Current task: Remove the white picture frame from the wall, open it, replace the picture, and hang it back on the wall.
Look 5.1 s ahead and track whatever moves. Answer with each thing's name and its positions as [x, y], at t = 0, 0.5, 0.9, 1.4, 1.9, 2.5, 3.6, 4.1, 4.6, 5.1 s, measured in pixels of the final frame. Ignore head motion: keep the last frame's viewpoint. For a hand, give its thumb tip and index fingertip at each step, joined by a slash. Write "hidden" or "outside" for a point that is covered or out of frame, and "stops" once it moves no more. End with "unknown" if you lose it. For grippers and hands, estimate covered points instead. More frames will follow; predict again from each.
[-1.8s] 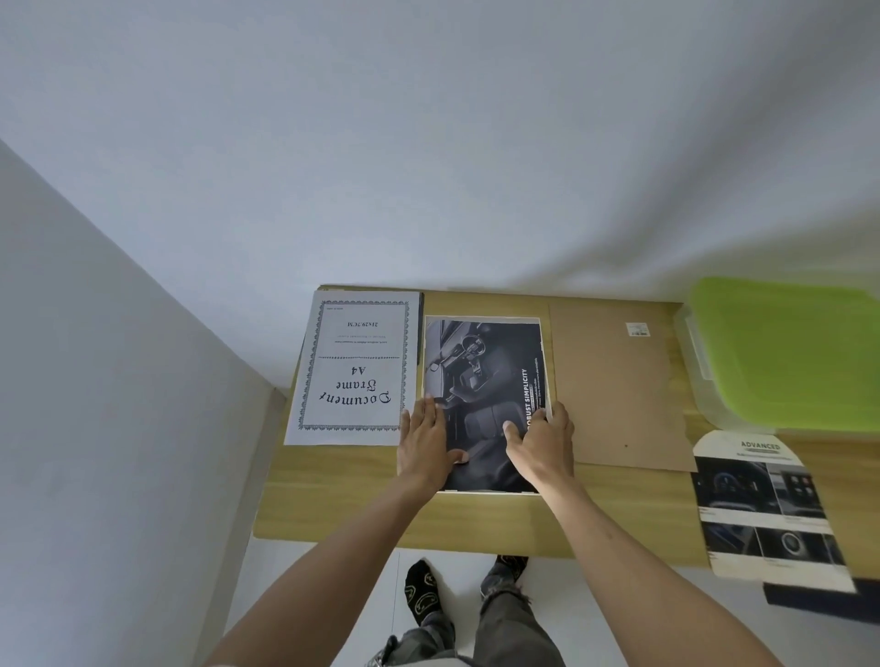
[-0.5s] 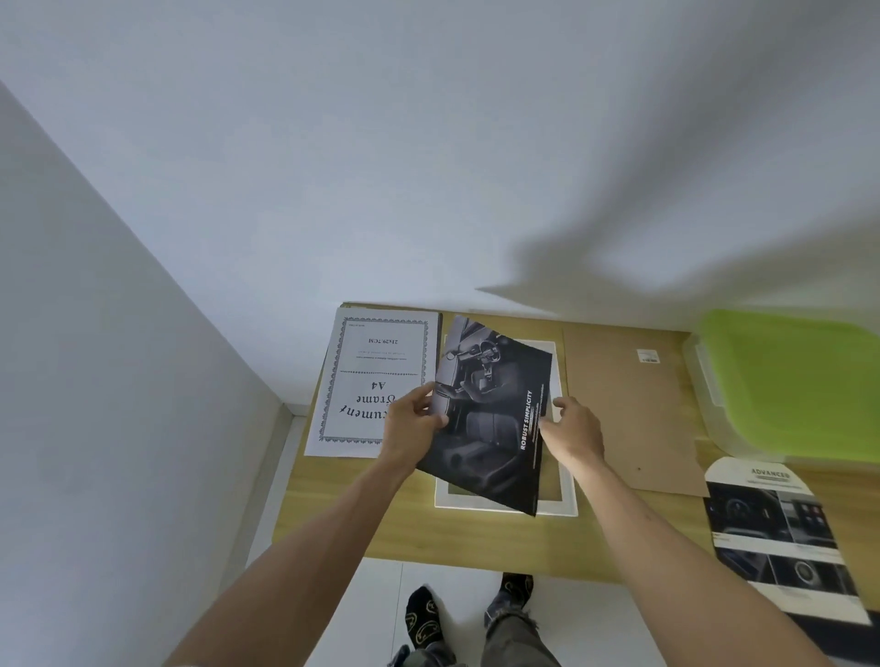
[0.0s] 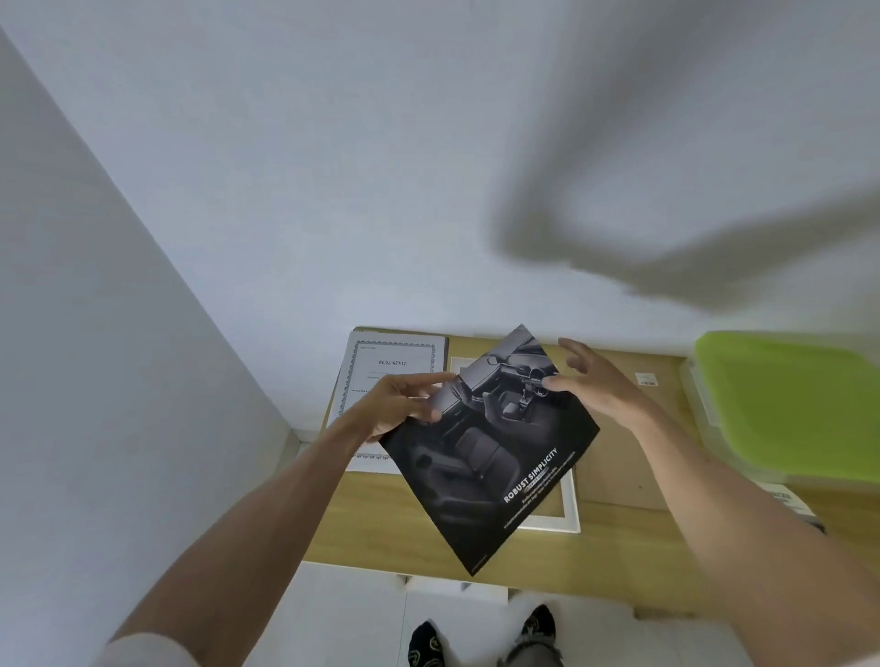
black car interior poster: [491, 446] [583, 469] [724, 555] [791, 555] [789, 555] [788, 544] stops
Document Frame A4 paper sheet: [389, 385] [389, 385] [389, 385] [389, 385] [389, 385] [389, 385] [386, 398] [385, 383] [390, 324] [460, 264]
left hand: [440, 413]/[455, 380] [510, 449]/[516, 411] [661, 506]/[654, 496] [744, 514]/[709, 479] [790, 585]/[764, 531] [679, 528]/[645, 495] [389, 464]/[374, 422] [383, 448]/[372, 433] [353, 328]/[366, 309] [389, 236]/[380, 215]
right hand: [540, 382]/[556, 340] [666, 448]/[673, 410] [826, 561]/[827, 510] outside [870, 577]/[867, 534] [759, 524]/[753, 492] [411, 470]/[406, 424] [413, 431]/[406, 416] [416, 343]/[407, 311] [513, 199]/[518, 176]

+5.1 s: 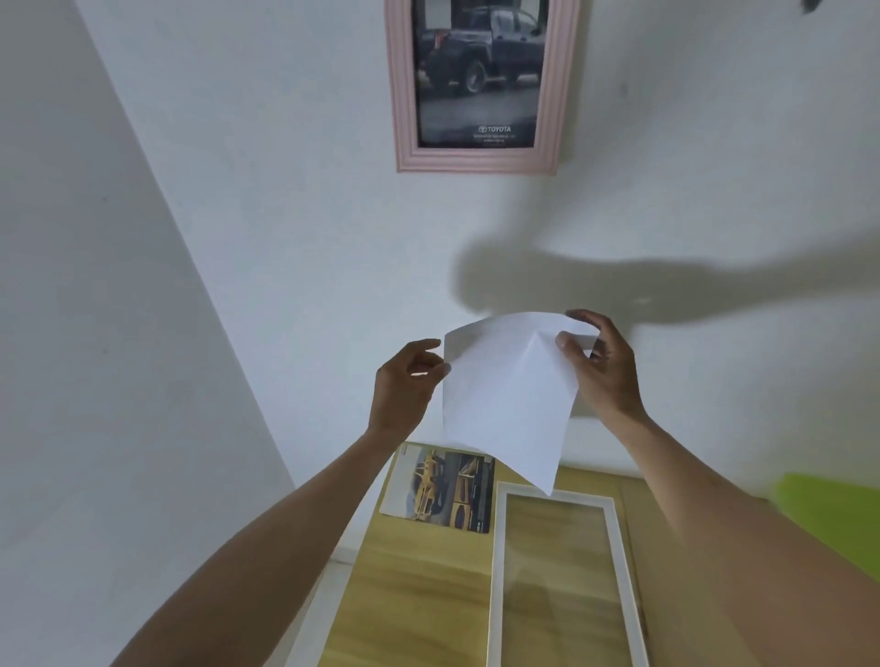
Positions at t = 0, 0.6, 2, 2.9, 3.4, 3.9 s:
Document Frame A4 paper sheet: [512, 392] [539, 444] [565, 586] stops
large brown backing board: [681, 578] [681, 578] [681, 578] [681, 578] [681, 578] [702, 584]
left hand: [445, 367]/[439, 347] [487, 426]/[478, 403] [506, 574]/[498, 555] [491, 570]/[495, 556] [653, 590]/[641, 562] [712, 613]/[669, 572]
right hand: [564, 337]/[568, 317] [588, 442]/[599, 416] [620, 598]/[621, 577] [618, 595]/[620, 581] [749, 631]/[752, 604] [782, 649]/[785, 615]

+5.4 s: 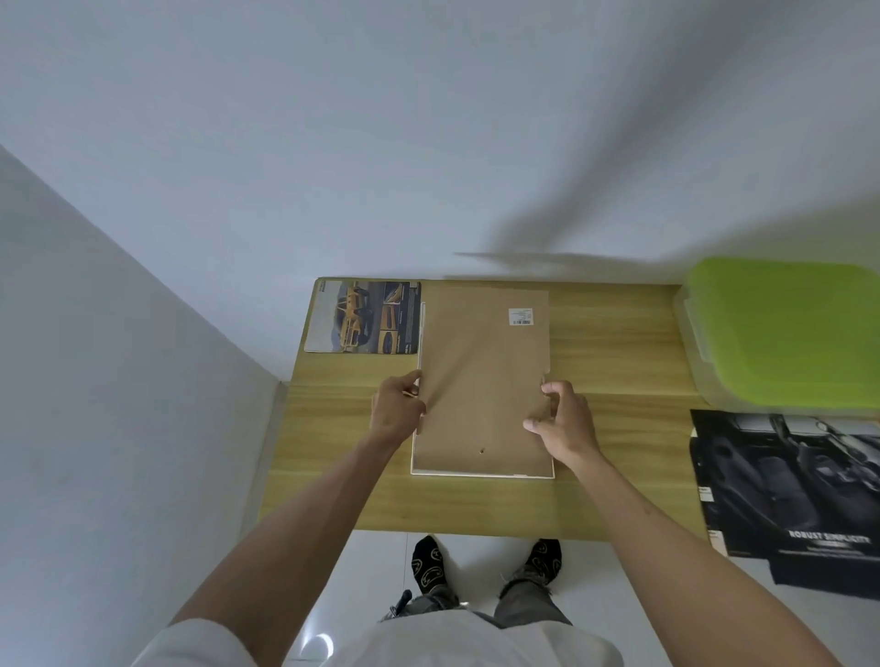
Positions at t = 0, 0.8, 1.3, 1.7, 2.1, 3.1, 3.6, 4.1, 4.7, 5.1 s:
large white picture frame: [483, 388] [483, 388] [483, 388] [483, 388] [480, 393] [540, 346] [694, 377] [793, 236] outside outside
Document Frame A4 paper sheet: hidden hidden hidden hidden hidden hidden hidden [779, 234] outside outside
large brown backing board: [483, 380] [481, 390] [479, 391] [480, 392] [480, 394] [539, 342] hidden hidden hidden hidden
left hand: [418, 413]/[429, 374] [419, 414]/[420, 384] [422, 383]/[443, 325] [427, 380]/[450, 322] [449, 394]/[428, 352] [501, 306]/[483, 296] [765, 327]/[723, 306] [651, 65]/outside outside outside
right hand: [526, 427]/[542, 393] [520, 430]/[528, 351] [522, 432]/[508, 335] [522, 431]/[499, 331] [519, 381]/[528, 351] [605, 305]/[635, 278] [771, 247]/[785, 206] outside outside outside

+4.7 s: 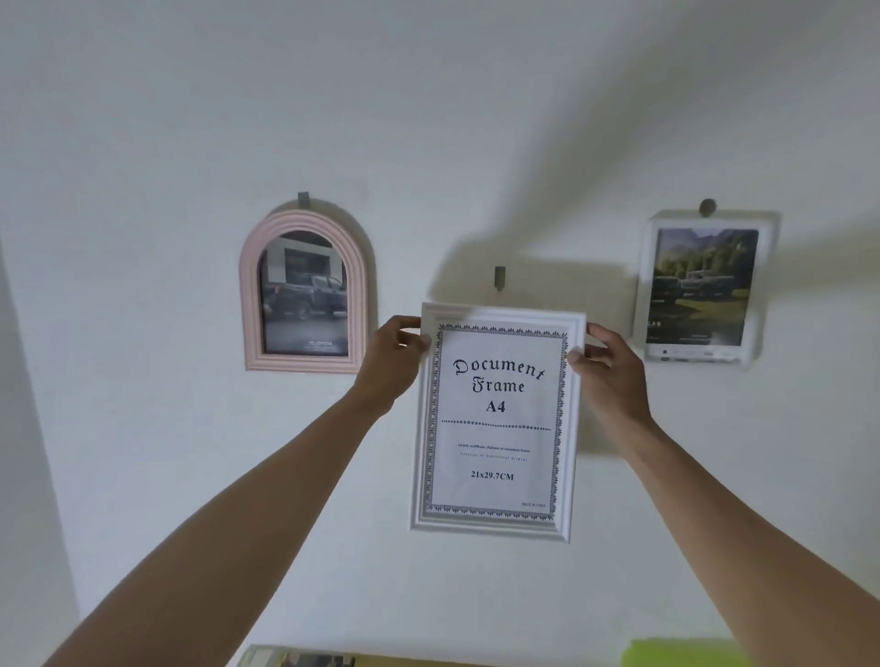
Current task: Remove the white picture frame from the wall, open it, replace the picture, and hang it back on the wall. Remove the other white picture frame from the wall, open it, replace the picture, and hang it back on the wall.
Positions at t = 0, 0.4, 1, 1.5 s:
large white picture frame: [498, 419] [493, 382] stops
Document Frame A4 paper sheet: [498, 419] [494, 384] stops
left hand: [425, 336]/[426, 326] [425, 308]/[425, 298] [432, 316]/[430, 310] [436, 315]/[419, 297]
right hand: [570, 352]/[579, 325] [562, 317]/[567, 290] [565, 326]/[570, 309] [566, 329]/[576, 310]

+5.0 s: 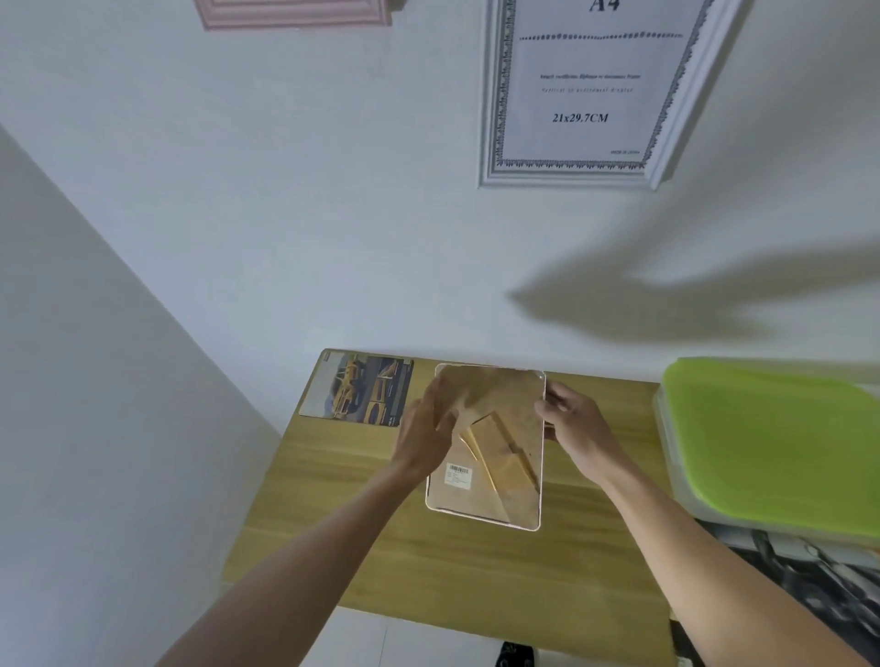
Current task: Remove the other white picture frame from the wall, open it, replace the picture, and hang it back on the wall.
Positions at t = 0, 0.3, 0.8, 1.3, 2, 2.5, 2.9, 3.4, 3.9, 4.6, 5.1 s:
small white rounded picture frame: [487, 446] [489, 452] [476, 465] [471, 475] [453, 492] stops
small brown backing board with stand: [487, 446] [489, 453] [476, 466] [471, 476] [455, 484] [460, 473] [520, 471] [583, 461] [589, 460] stops
left hand: [455, 412]/[441, 370] [453, 419]/[447, 380] [438, 435]/[435, 404] [436, 433]/[430, 421] [419, 440]/[413, 431] [420, 427]/[418, 417] [479, 483]/[477, 417] [553, 479]/[556, 444] [575, 498]/[563, 472] [422, 493]/[409, 469] [414, 504]/[408, 475]
right hand: [540, 404]/[524, 393] [541, 415]/[537, 383] [512, 431]/[512, 403] [511, 440]/[518, 423] [492, 442]/[503, 429] [492, 475]/[510, 454] [558, 472]/[571, 446] [609, 479]/[625, 454] [619, 483]/[617, 467] [495, 499]/[498, 497] [485, 500]/[496, 497]

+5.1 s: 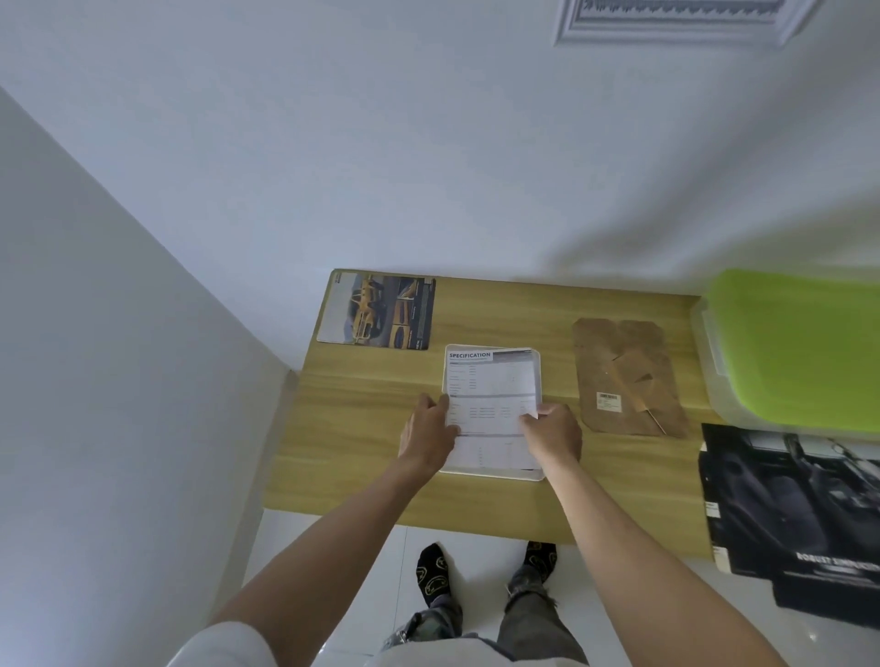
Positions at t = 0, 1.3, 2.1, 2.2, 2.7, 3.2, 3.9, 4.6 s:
truck picture with specification sheet back: [491, 410] [591, 425] [734, 494] [729, 494] [721, 490] [746, 471] stops
left hand: [454, 426]/[444, 398] [558, 437]/[558, 423] [732, 506]/[728, 489] [737, 508]/[726, 474] [744, 524]/[729, 492] [581, 432]/[561, 404] [395, 353]/[386, 334] [375, 355]/[367, 329]
right hand: [528, 419]/[536, 415] [636, 454]/[644, 429] [820, 523]/[824, 494] [815, 521]/[824, 490] [788, 522]/[793, 495] [631, 427]/[636, 404] [433, 351]/[439, 332] [400, 349]/[403, 331]

